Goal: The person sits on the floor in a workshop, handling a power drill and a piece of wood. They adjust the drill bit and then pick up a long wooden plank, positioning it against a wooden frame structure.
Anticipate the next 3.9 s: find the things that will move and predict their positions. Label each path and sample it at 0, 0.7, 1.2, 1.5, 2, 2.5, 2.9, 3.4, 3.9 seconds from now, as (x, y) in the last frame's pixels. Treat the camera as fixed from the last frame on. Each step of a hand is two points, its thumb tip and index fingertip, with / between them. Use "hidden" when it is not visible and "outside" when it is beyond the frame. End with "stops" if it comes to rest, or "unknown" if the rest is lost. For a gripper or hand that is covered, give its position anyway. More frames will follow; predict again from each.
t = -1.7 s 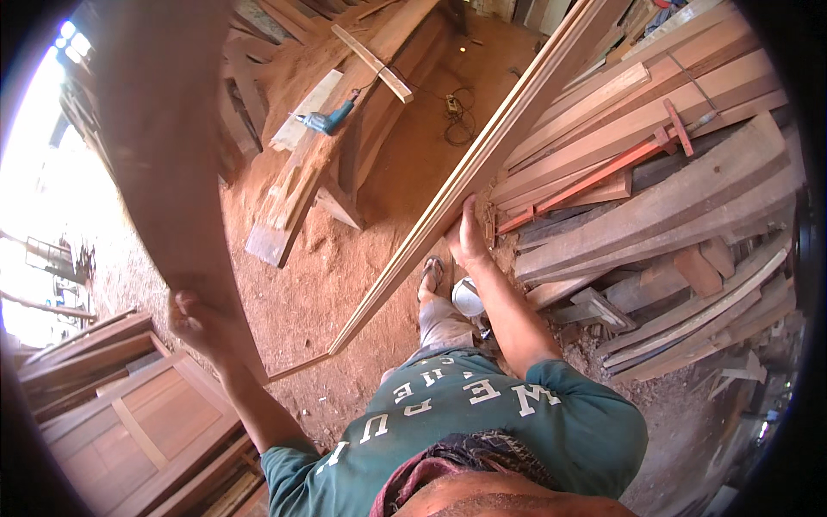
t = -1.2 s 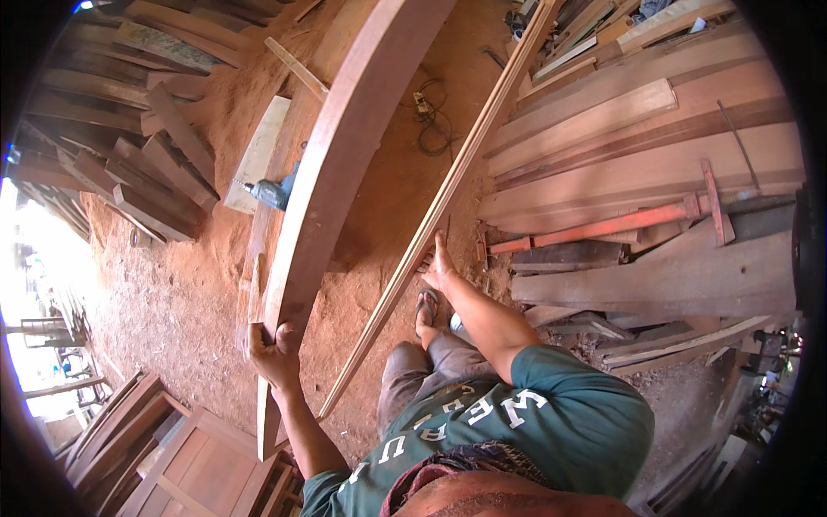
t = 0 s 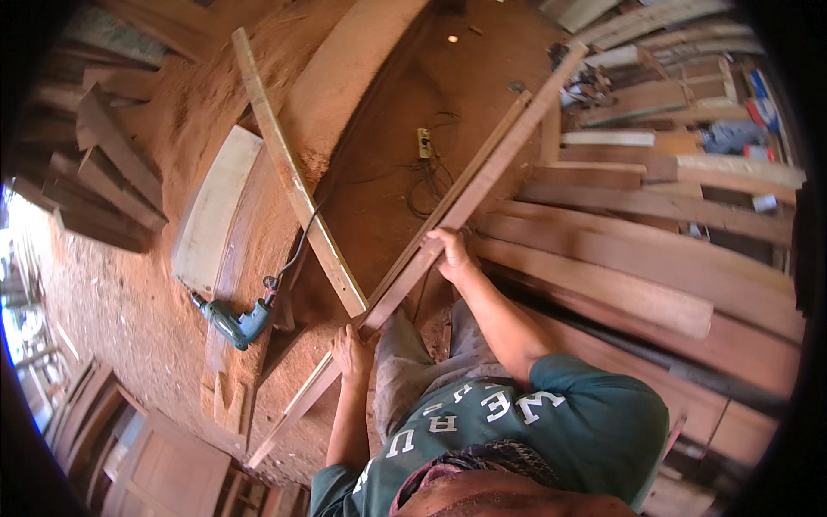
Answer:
long wooden door frame: (429, 252) (463, 147) (472, 127) (476, 116) (476, 96) (461, 116) (464, 105) (475, 92) (476, 84)
thin yellowish wooden batten: (292, 181) (270, 133) (267, 129) (267, 129) (261, 117) (293, 15) outside (406, 14) outside
left hand: (376, 336)/(354, 335) (309, 281)/(284, 273) (376, 227)/(359, 212) (394, 170)/(378, 153) (260, 167)/(247, 167) outside outside outside (489, 74)/(472, 62)
right hand: (432, 234)/(433, 233) (445, 164)/(444, 167) (440, 154)/(436, 157) (442, 151)/(438, 155) (448, 132)/(446, 137) (453, 141)/(448, 147) (449, 138)/(445, 145) (446, 142)/(440, 153) (458, 134)/(452, 145)

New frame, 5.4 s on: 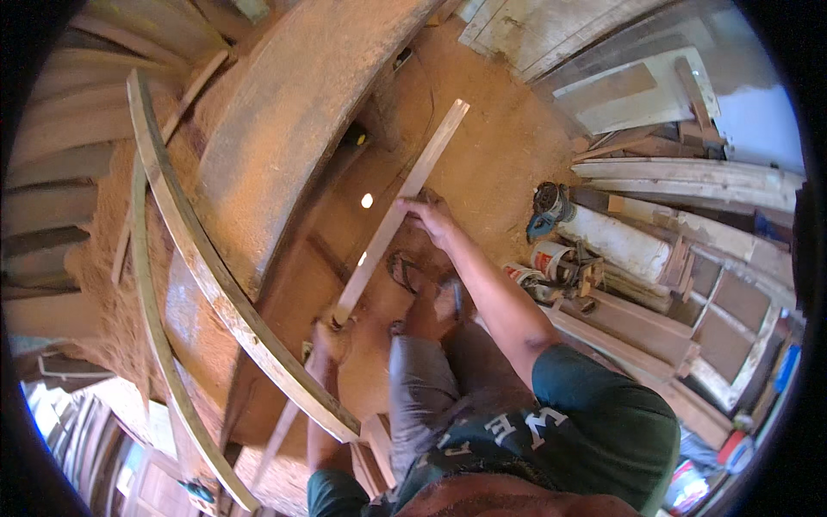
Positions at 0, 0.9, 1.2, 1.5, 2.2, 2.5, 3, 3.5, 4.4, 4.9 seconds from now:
long wooden door frame: (372, 256) (360, 201) (374, 177) (350, 212) stops
stack of short wooden boards: hidden outside outside outside outside outside outside (521, 79) (458, 118) (454, 139)
left hand: (353, 321)/(340, 302) (415, 289)/(398, 282) (424, 279)/(401, 277) (441, 281)/(427, 285) (478, 344)/(468, 350) (486, 210)/(472, 203) (519, 72)/(495, 74) (524, 137)/(509, 132) (403, 200)/(393, 199) (459, 154)/(424, 146)
right hand: (399, 200)/(398, 197) (358, 199)/(361, 199) (391, 193)/(391, 188) (462, 37)/(466, 32) outside outside (532, 24)/(520, 11) (523, 92)/(519, 71) (470, 79)/(459, 67) (460, 117)/(451, 97)

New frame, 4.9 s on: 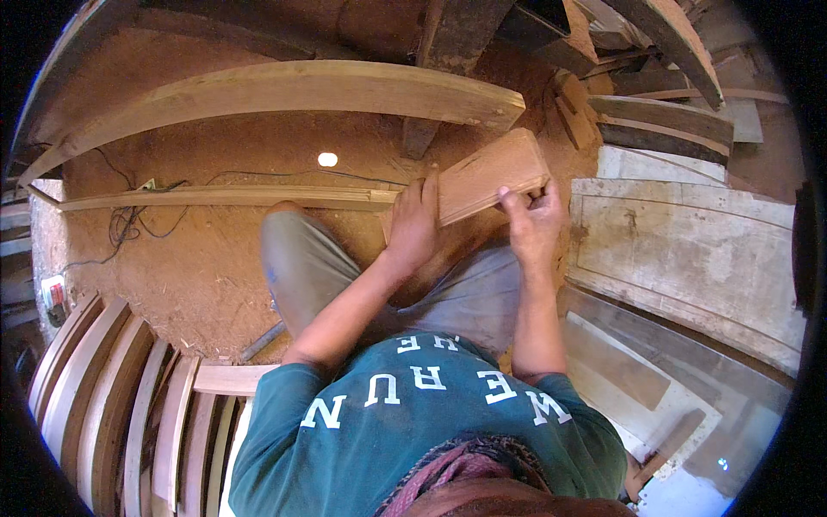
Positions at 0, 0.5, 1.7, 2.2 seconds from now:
stack of short wooden boards: (472, 184) (446, 216) (436, 253) (485, 215)
left hand: (449, 228)/(433, 170) (423, 260)/(442, 231) (443, 239)/(441, 222) (412, 237)/(407, 213)
right hand: (507, 188)/(526, 165) (480, 188)/(492, 159) (487, 251)/(481, 223) (502, 224)/(507, 192)

